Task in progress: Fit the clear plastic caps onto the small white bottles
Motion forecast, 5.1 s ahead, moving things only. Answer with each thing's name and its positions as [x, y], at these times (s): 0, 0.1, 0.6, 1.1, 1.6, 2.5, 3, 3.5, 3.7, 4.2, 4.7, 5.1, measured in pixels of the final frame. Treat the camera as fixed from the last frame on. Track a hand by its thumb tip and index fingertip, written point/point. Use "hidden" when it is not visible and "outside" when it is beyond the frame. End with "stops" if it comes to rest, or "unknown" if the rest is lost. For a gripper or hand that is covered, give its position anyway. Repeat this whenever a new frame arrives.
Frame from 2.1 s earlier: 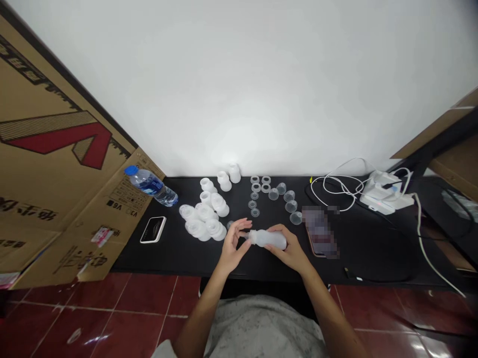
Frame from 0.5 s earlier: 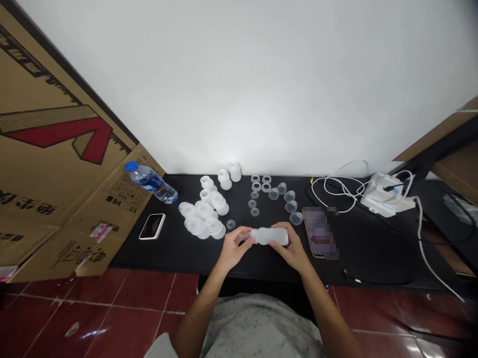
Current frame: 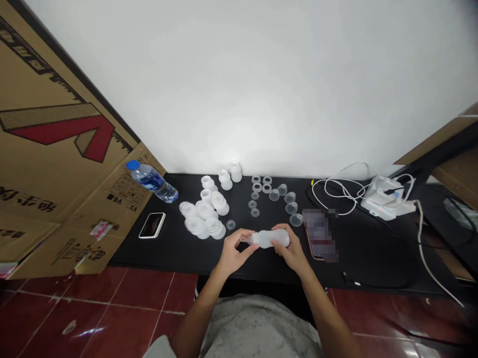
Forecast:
small white bottle: [274, 239] [279, 235] [249, 234] [244, 230] [248, 234] [256, 240] [263, 220] [237, 201] stops
clear collar with nipple: [255, 239] [259, 237] [263, 222] [260, 220] [265, 228] [271, 232] [274, 211] hidden hidden hidden hidden hidden
clear plastic dome cap: [297, 220] [297, 220] [297, 220] [278, 225] [273, 226] [278, 230] [279, 207] [236, 194] stops
clear bottle nipple: [231, 225] [231, 225] [231, 225] [231, 225] [231, 225] [231, 225] [231, 225] [231, 225] [231, 225] [232, 224] [264, 218] [264, 217]
left hand: [257, 245]/[255, 235] [261, 251]/[256, 231] [253, 238]/[248, 230] [249, 234]/[243, 225] [254, 238]/[248, 228] [260, 248]/[257, 234] [255, 240]/[249, 222] [255, 243]/[257, 249] [256, 244]/[257, 251] [260, 252]/[258, 257] [260, 247]/[256, 256] [260, 246]/[256, 255]
right hand: [272, 238]/[274, 231] [281, 233]/[279, 228] [270, 235]/[266, 224] [276, 225]/[279, 221] [280, 228]/[278, 224] [274, 234]/[275, 223] [267, 214]/[275, 200] [232, 202]/[235, 190] [229, 205]/[236, 188] [231, 225]/[230, 227] [267, 214]/[266, 209] [259, 202]/[256, 201]

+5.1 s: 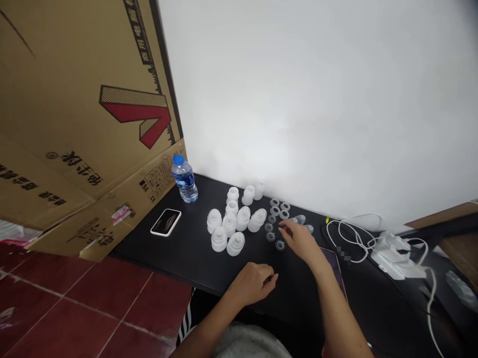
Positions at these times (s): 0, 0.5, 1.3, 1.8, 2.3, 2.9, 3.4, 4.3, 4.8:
clear bottle nipple: [280, 245] [280, 245] [280, 245] [279, 244] [273, 255] [273, 257] [272, 257] [265, 264] [268, 261]
clear plastic screw ring: [274, 211] [274, 211] [274, 260] [266, 257] [267, 256] [269, 257] [268, 257] [277, 261] [274, 257]
left hand: [274, 276]/[269, 285] [274, 275]/[269, 284] [273, 272]/[280, 252] [270, 261]/[269, 247] [273, 263]/[272, 249] [274, 265]/[272, 251] [274, 265]/[271, 250] [276, 269]/[274, 256] [275, 268]/[273, 250]
right hand: [281, 228]/[277, 226] [283, 217]/[278, 214] [277, 268]/[278, 267] [283, 248]/[279, 242] [277, 260]/[276, 250] [284, 266]/[275, 248] [283, 272]/[275, 242] [286, 272]/[272, 246] [276, 259]/[273, 250]

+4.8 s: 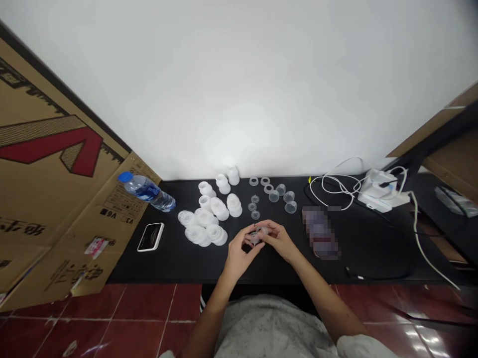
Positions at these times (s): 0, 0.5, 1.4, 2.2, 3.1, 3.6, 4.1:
left hand: [261, 243]/[256, 227] [253, 235]/[251, 226] [258, 242]/[257, 228] stops
right hand: [258, 235]/[255, 227] [265, 226]/[262, 217] [258, 233]/[253, 226] [259, 233]/[259, 236] [257, 235]/[257, 234] [260, 231]/[260, 236] [260, 232]/[261, 236]

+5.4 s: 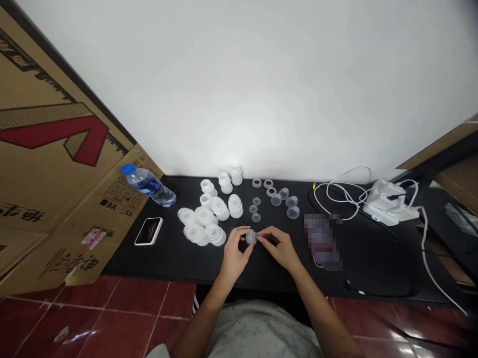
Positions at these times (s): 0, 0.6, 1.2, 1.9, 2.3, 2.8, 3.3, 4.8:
clear bottle nipple: [252, 237] [252, 236] [252, 236] [250, 234] [243, 236] [245, 238] [242, 236] [239, 224]
small white bottle: [236, 176] [236, 176] [236, 176] [275, 219] [259, 241] [260, 247] [270, 242] [251, 249]
left hand: [251, 240]/[251, 232] [249, 239]/[251, 233] [253, 243]/[253, 232] [253, 240]/[250, 231] [250, 241]/[246, 234] [252, 243]/[245, 241] [250, 242]/[246, 236] [251, 247]/[253, 237]
right hand: [259, 237]/[257, 236] [259, 238]/[256, 238] [248, 187]/[242, 177] [277, 213]/[284, 210] [252, 249]/[256, 228] [256, 250]/[257, 238] [271, 241]/[270, 237] [274, 239]/[268, 259]

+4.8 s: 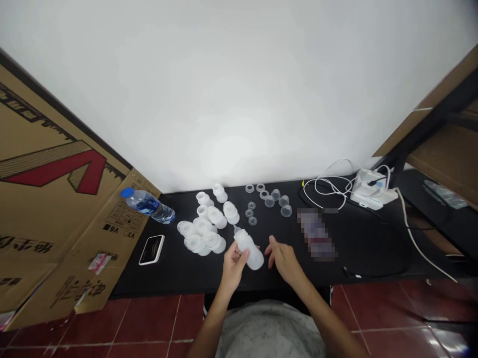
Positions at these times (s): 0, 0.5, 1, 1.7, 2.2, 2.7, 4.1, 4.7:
clear bottle nipple: [236, 229] [254, 226] [265, 229] [268, 234] hidden hidden hidden hidden
clear plastic screw ring: [240, 237] [251, 234] [260, 235] [263, 239] [284, 217] hidden hidden hidden
small white bottle: [250, 252] [243, 249] [247, 248] [251, 250] [271, 222] [232, 230] stops
clear plastic dome cap: [286, 211] [275, 222] [265, 230] [270, 235] [291, 213] [231, 226] [227, 227] [227, 227]
clear plastic screw ring: [264, 195] [264, 195] [264, 195] [264, 195] [264, 195] [264, 195] [262, 245] [252, 240]
left hand: [249, 249]/[251, 239] [248, 250]/[242, 238] [254, 252]/[247, 241] [256, 253]/[251, 243] [251, 251]/[252, 253] [262, 266]/[261, 275] [258, 255]/[261, 240] [249, 247]/[253, 245]
right hand: [269, 238]/[268, 259] [270, 221]/[271, 215] [269, 229]/[267, 225] [268, 232]/[272, 231] [274, 223]/[274, 218] [227, 240]/[230, 226] [256, 250]/[259, 253] [256, 222]/[252, 222]

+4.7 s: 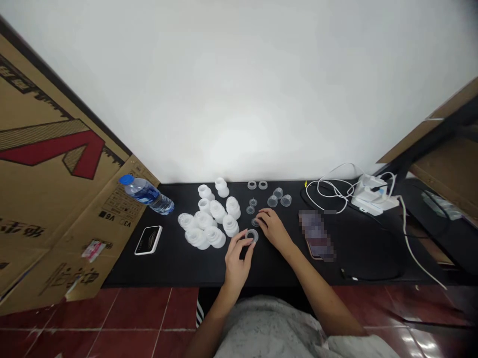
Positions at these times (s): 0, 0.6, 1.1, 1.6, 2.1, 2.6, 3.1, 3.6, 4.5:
clear plastic screw ring: [252, 236] [255, 236] [257, 239] [261, 240] [261, 238] [258, 239] stops
clear bottle nipple: [255, 222] [257, 234] [256, 239] [257, 240] [257, 240] [255, 240] [257, 245] [259, 240] [258, 241]
left hand: [249, 244]/[253, 241] [253, 244]/[255, 241] [255, 245]/[252, 232] [259, 249]/[260, 236] [260, 247]/[259, 236] [255, 245]/[255, 238] [258, 250]/[257, 240] [261, 246]/[261, 236] [260, 246]/[255, 234]
right hand: [257, 219]/[252, 218] [262, 237]/[259, 236] [262, 242]/[259, 229] [259, 246]/[256, 232] [258, 245]/[259, 234] [256, 248]/[257, 231] [253, 249]/[254, 245] [260, 238]/[260, 241] [268, 230]/[260, 231]

